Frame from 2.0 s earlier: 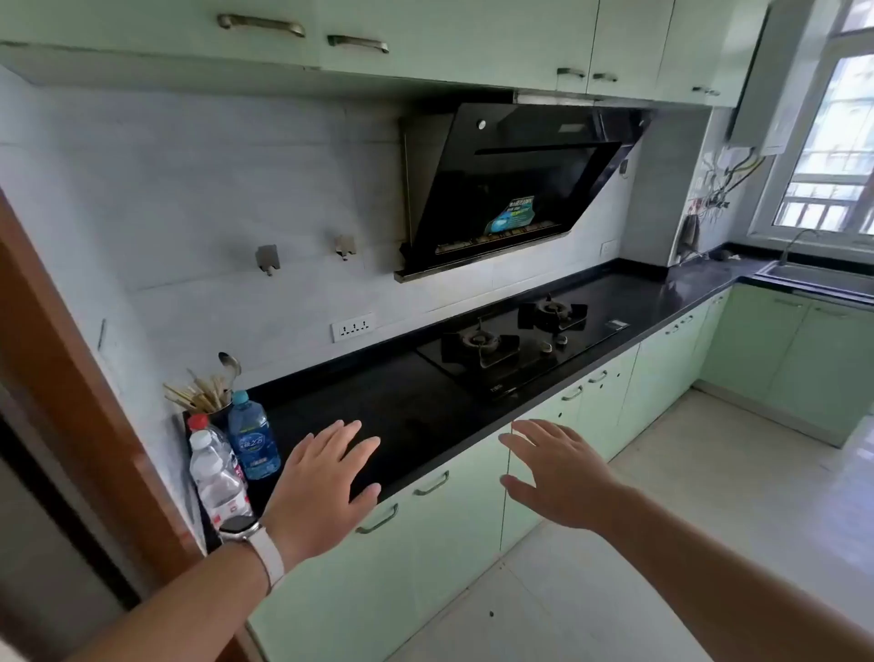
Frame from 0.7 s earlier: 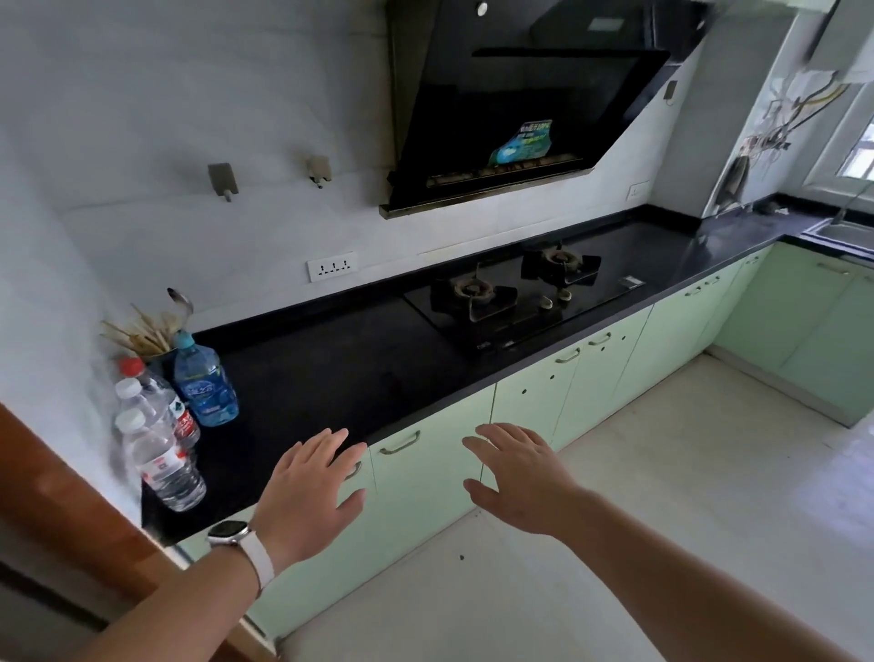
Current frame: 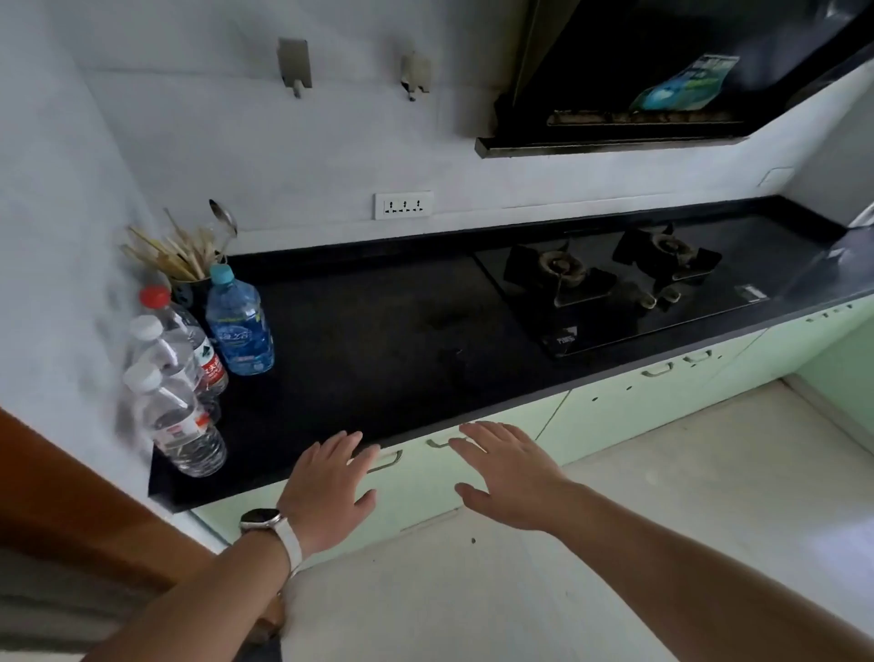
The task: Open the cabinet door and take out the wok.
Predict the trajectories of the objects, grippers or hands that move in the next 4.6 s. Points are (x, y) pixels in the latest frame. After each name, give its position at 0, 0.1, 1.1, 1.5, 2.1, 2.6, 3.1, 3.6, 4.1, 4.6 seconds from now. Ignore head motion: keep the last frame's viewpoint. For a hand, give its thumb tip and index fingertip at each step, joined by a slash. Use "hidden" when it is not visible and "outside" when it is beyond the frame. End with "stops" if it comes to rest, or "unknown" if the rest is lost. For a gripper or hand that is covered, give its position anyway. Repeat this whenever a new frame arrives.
light green cabinet door: (362, 530) (362, 530) (362, 530) (362, 530) (360, 558) (369, 605) outside outside outside outside
left hand: (374, 489)/(373, 449) (376, 479)/(376, 439) (381, 459)/(381, 427) (389, 477)/(396, 454) (396, 500)/(397, 472) (395, 560)/(400, 532) (401, 640)/(379, 598) outside outside outside/(255, 656)
right hand: (456, 480)/(450, 433) (448, 470)/(441, 427) (422, 440)/(414, 404) (420, 435)/(414, 402) (423, 449)/(415, 411) (415, 540)/(410, 501) (390, 649)/(376, 606) outside outside (279, 651)/(247, 633)

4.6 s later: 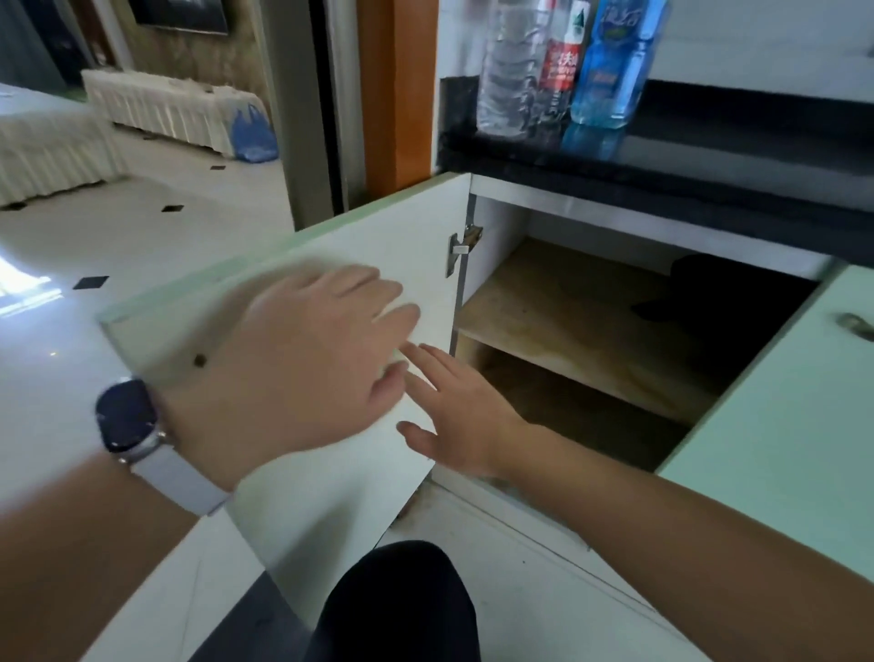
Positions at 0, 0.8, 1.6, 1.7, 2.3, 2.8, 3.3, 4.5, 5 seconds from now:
light green cabinet door: (328, 457) (456, 296) stops
black wok with long handle: (731, 311) (731, 311) (723, 305) (709, 303) (700, 304) (704, 311) (680, 309) (593, 339) (569, 397)
left hand: (398, 350)/(393, 316) (646, 322)/(643, 289) (617, 334)/(612, 317) (601, 344)/(596, 324) (619, 378)/(618, 382) (667, 393)/(666, 388) (631, 415)/(626, 413) (516, 491)/(508, 487) (471, 573)/(462, 567)
right hand: (401, 427)/(392, 370) (763, 253)/(731, 178) (761, 249)/(732, 174) (759, 251)/(731, 174) (764, 246)/(735, 166) (763, 242)/(742, 173) (760, 248)/(747, 175) (744, 317)/(763, 250) (521, 512)/(507, 519)

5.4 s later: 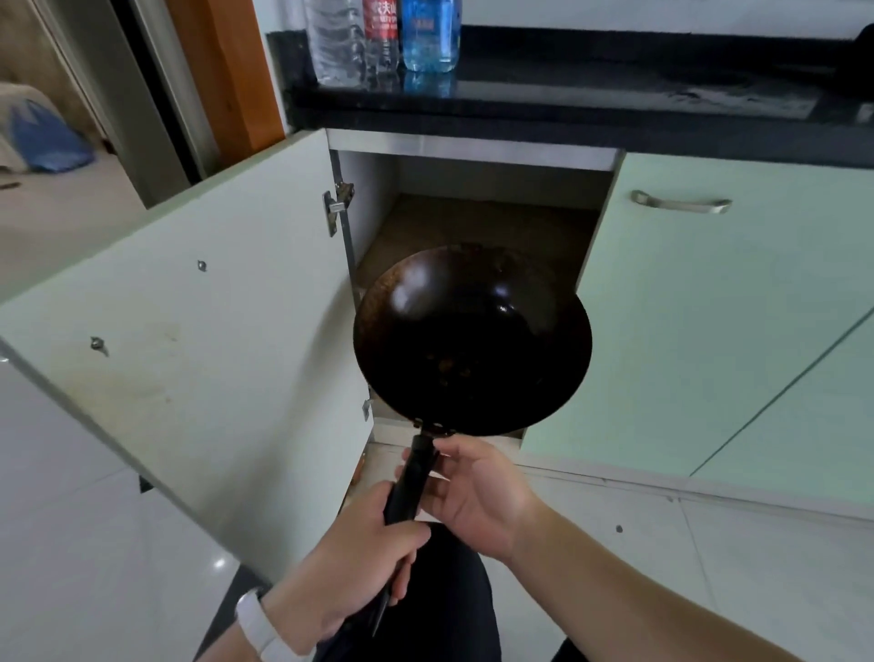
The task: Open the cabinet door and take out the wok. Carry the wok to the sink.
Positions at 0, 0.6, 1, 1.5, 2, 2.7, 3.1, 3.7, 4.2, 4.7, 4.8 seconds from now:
black wok with long handle: (472, 341) (595, 428) (788, 495) outside hidden hidden hidden hidden hidden hidden hidden
left hand: (419, 531)/(412, 525) (488, 645)/(485, 625) (601, 653)/(595, 631) outside unknown
right hand: (427, 451)/(410, 452) (503, 561)/(487, 532) (621, 580)/(608, 548) (850, 623)/(837, 584) unknown

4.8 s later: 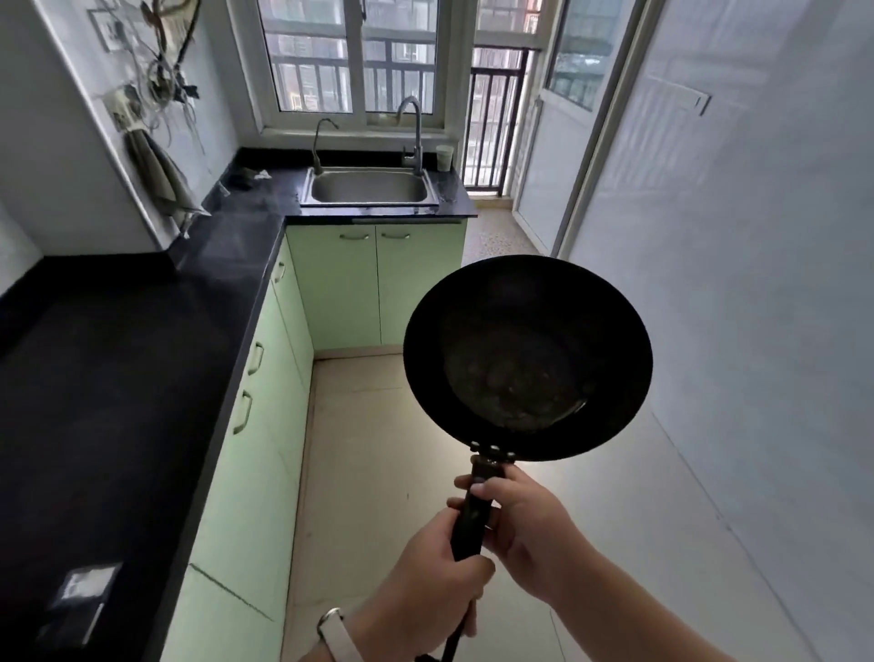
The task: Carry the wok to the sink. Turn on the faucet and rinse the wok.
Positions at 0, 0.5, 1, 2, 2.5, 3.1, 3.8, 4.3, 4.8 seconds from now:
black wok with long handle: (527, 358) (470, 218) (485, 158) (427, 131) (390, 147) (378, 155) (386, 161) (379, 161) (373, 156)
left hand: (477, 567)/(488, 540) (423, 353)/(431, 340) (457, 248)/(460, 242) (406, 182)/(408, 180) (382, 186)/(384, 186) (381, 185)/(379, 186) (381, 190)/(378, 188) (374, 186)/(369, 188) (371, 181)/(367, 183)
right hand: (475, 497)/(462, 477) (426, 314)/(420, 306) (454, 226)/(448, 219) (404, 176)/(402, 172) (378, 185)/(377, 186) (373, 184)/(371, 183) (393, 179)/(390, 180) (405, 151)/(404, 153) (399, 151)/(399, 153)

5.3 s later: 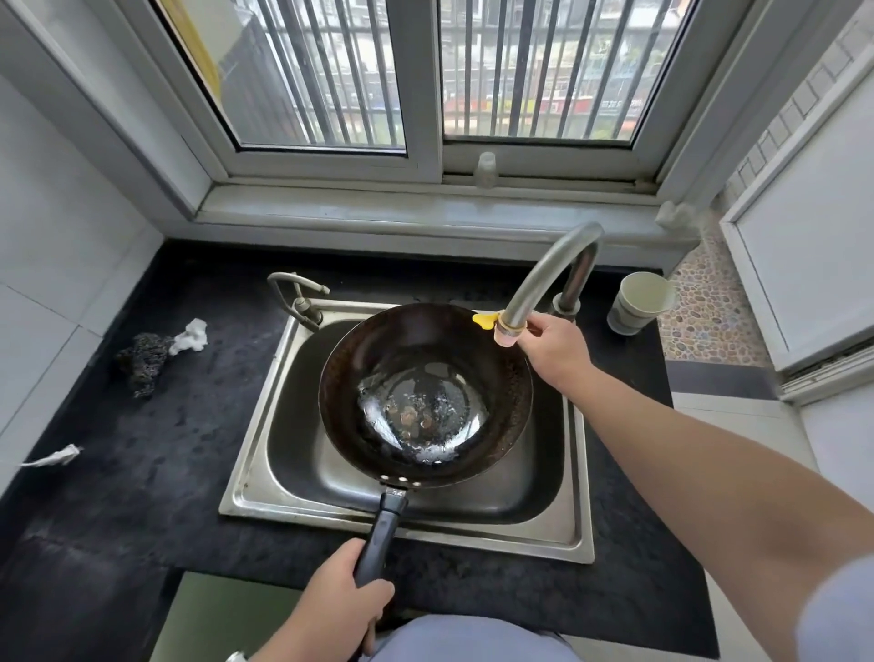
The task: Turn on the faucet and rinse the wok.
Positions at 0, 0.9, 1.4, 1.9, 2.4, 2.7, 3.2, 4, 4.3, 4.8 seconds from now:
black wok with long handle: (426, 394) (427, 397) (426, 397) (427, 397) (426, 400) (418, 396) (415, 386) (408, 377) (409, 384) (409, 402)
left hand: (381, 588)/(373, 580) (385, 589)/(377, 585) (385, 587)/(379, 583) (385, 588)/(382, 580) (392, 589)/(387, 585) (392, 587)/(386, 588) (409, 569)/(405, 564) (429, 578)/(412, 552) (398, 509)/(384, 521) (476, 533)/(481, 507)
right hand: (515, 324)/(512, 318) (505, 328)/(512, 337) (507, 328)/(507, 331) (507, 325)/(506, 327) (514, 343)/(515, 329) (508, 440)/(502, 421) (414, 532)/(408, 539) (394, 538)/(390, 543) (409, 548)/(403, 544) (452, 556)/(445, 550)

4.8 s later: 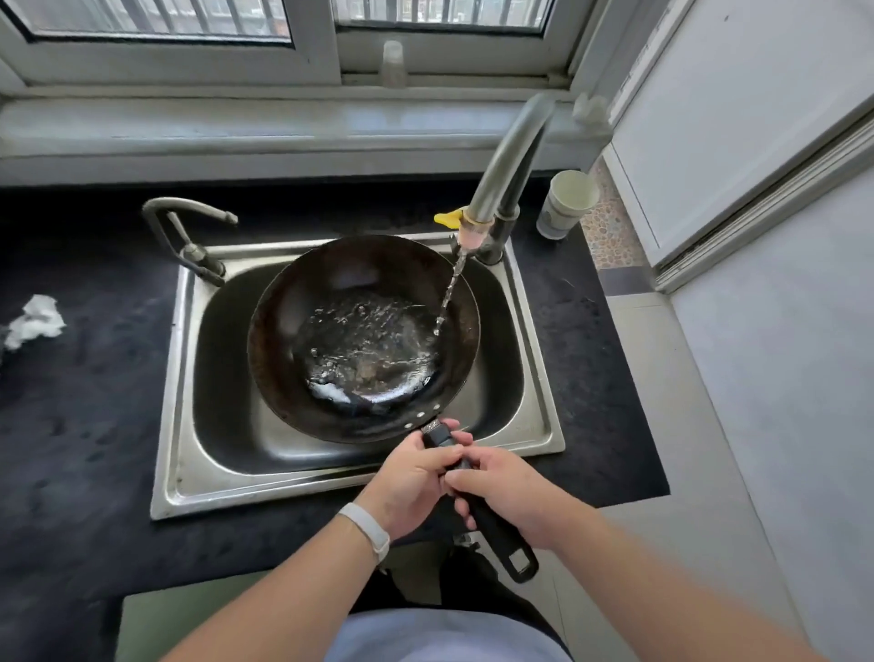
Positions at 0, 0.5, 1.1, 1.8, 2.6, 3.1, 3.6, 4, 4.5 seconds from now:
black wok with long handle: (363, 338) (379, 337) (344, 342) (342, 292) (357, 255) (335, 242) (337, 217) (331, 213) (356, 239)
left hand: (463, 452)/(460, 428) (491, 444)/(490, 423) (487, 437)/(481, 418) (502, 380)/(496, 358) (530, 345)/(526, 324) (517, 330)/(510, 311) (511, 299)/(503, 281) (505, 287)/(504, 268) (527, 310)/(525, 293)
right hand: (446, 480)/(437, 477) (492, 481)/(480, 468) (508, 477)/(490, 464) (521, 413)/(508, 401) (536, 368)/(524, 337) (522, 356)/(514, 329) (513, 321)/(504, 297) (513, 311)/(503, 289) (534, 330)/(519, 300)

